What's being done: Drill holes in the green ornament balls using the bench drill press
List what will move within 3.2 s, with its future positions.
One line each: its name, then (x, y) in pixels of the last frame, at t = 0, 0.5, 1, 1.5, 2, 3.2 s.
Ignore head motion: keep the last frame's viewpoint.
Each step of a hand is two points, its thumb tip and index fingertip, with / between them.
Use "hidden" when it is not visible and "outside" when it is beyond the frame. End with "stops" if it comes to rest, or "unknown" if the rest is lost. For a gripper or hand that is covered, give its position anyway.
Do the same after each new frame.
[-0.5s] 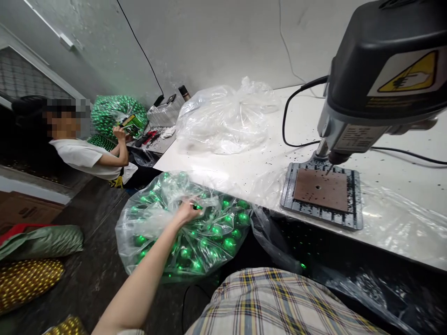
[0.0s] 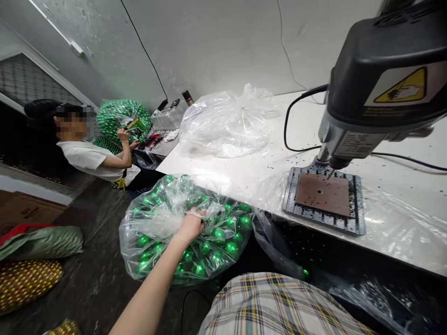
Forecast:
green ornament ball: hidden (248, 193) (307, 173) (319, 174) (324, 179) (324, 181)
drill press feed lever: hidden outside outside outside outside (442, 133)
left hand: (205, 224)/(209, 211) (246, 190)/(243, 182) (310, 174)/(294, 171) (327, 181)/(315, 166) (329, 190)/(321, 170) (327, 190)/(322, 171)

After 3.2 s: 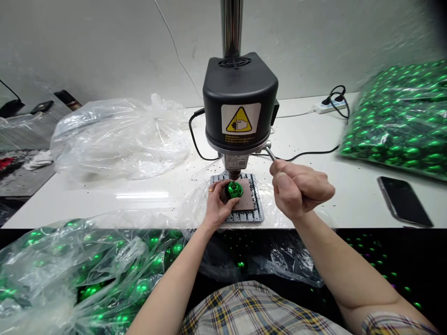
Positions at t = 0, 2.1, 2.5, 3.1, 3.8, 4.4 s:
green ornament ball: hidden (64, 311) (155, 227) (225, 188) (234, 190) (235, 190)
drill press feed lever: (273, 157) hidden (276, 141) (287, 135) (286, 136) (277, 151)
left hand: (238, 198)/(231, 183) (62, 307)/(70, 284) (169, 230)/(154, 212) (229, 188)/(222, 183) (240, 195)/(232, 181) (240, 196)/(232, 182)

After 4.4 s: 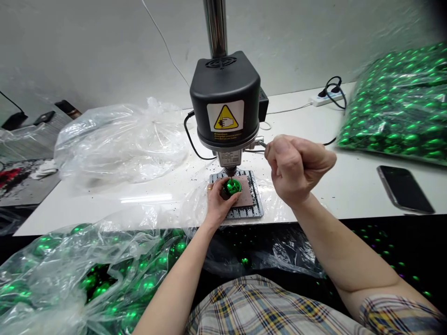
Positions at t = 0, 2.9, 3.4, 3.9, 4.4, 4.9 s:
green ornament ball: hidden hidden outside (168, 225) (223, 187) (230, 185)
drill press feed lever: (265, 145) hidden hidden hidden (266, 130) (267, 128)
left hand: (239, 193)/(230, 179) (137, 252)/(130, 252) outside (151, 224)/(162, 208) (226, 190)/(219, 180) (234, 191)/(225, 178)

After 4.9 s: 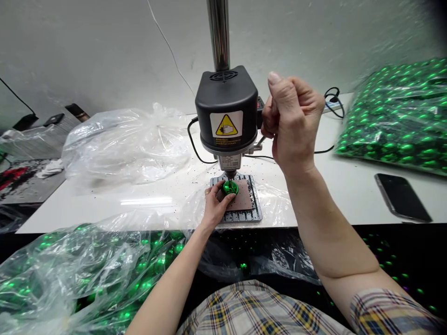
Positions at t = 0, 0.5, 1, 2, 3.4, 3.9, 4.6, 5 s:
green ornament ball: hidden hidden hidden hidden hidden (73, 290) (212, 195) (219, 189)
drill press feed lever: (265, 136) (261, 138) (256, 149) (259, 157) hidden hidden (263, 140) (266, 138)
left hand: (234, 195)/(226, 182) (238, 198)/(230, 184) (238, 198)/(230, 184) (239, 198)/(230, 184) (92, 292)/(101, 284) (91, 285)/(98, 270) (208, 190)/(212, 188) (220, 186)/(218, 183)
right hand: (271, 74)/(281, 114) (267, 79)/(283, 117) (268, 116)/(279, 154) (265, 177)/(286, 189) unknown

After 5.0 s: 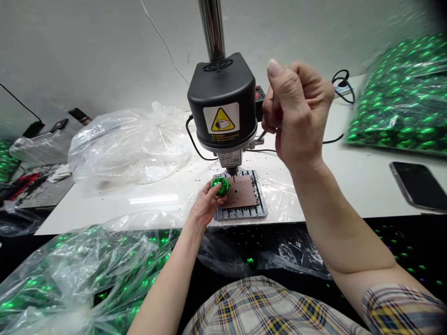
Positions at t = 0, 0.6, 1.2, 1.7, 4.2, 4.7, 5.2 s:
green ornament ball: (221, 186) (229, 183) (236, 188) (236, 188) hidden hidden hidden
green ornament ball: hidden hidden hidden hidden hidden (95, 289) (191, 210)
drill press feed lever: (265, 131) (267, 121) (266, 123) (259, 141) hidden hidden (259, 134)
left hand: (222, 183)/(220, 180) (234, 187)/(226, 175) (242, 194)/(234, 178) (243, 195)/(233, 179) (109, 288)/(114, 277) (98, 289)/(105, 266) (179, 203)/(192, 195)
right hand: (271, 66)/(284, 108) (275, 39)/(276, 89) (275, 42)/(275, 87) (277, 85)/(279, 133) unknown

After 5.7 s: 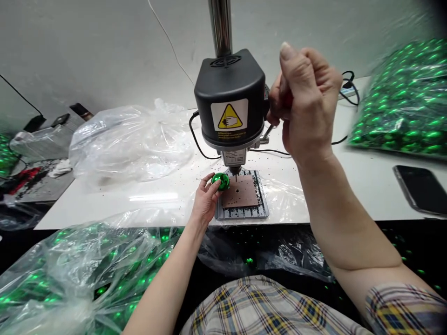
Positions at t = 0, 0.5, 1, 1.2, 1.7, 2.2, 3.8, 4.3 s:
green ornament ball: (221, 181) (232, 183) (239, 187) (238, 186) (238, 186) (238, 186) hidden hidden
drill press feed lever: (271, 126) (272, 122) (272, 122) (272, 123) (267, 143) (270, 148) hidden hidden
left hand: (220, 181)/(214, 174) (235, 188)/(227, 174) (244, 191)/(238, 178) (245, 191)/(236, 178) (244, 192)/(236, 178) (244, 192)/(236, 178) (104, 289)/(113, 281) (115, 274)/(118, 264)
right hand: (279, 50)/(290, 90) (281, 40)/(286, 84) (279, 41)/(288, 84) (282, 42)/(291, 84) (287, 114)/(294, 156) (277, 160)/(294, 179) unknown

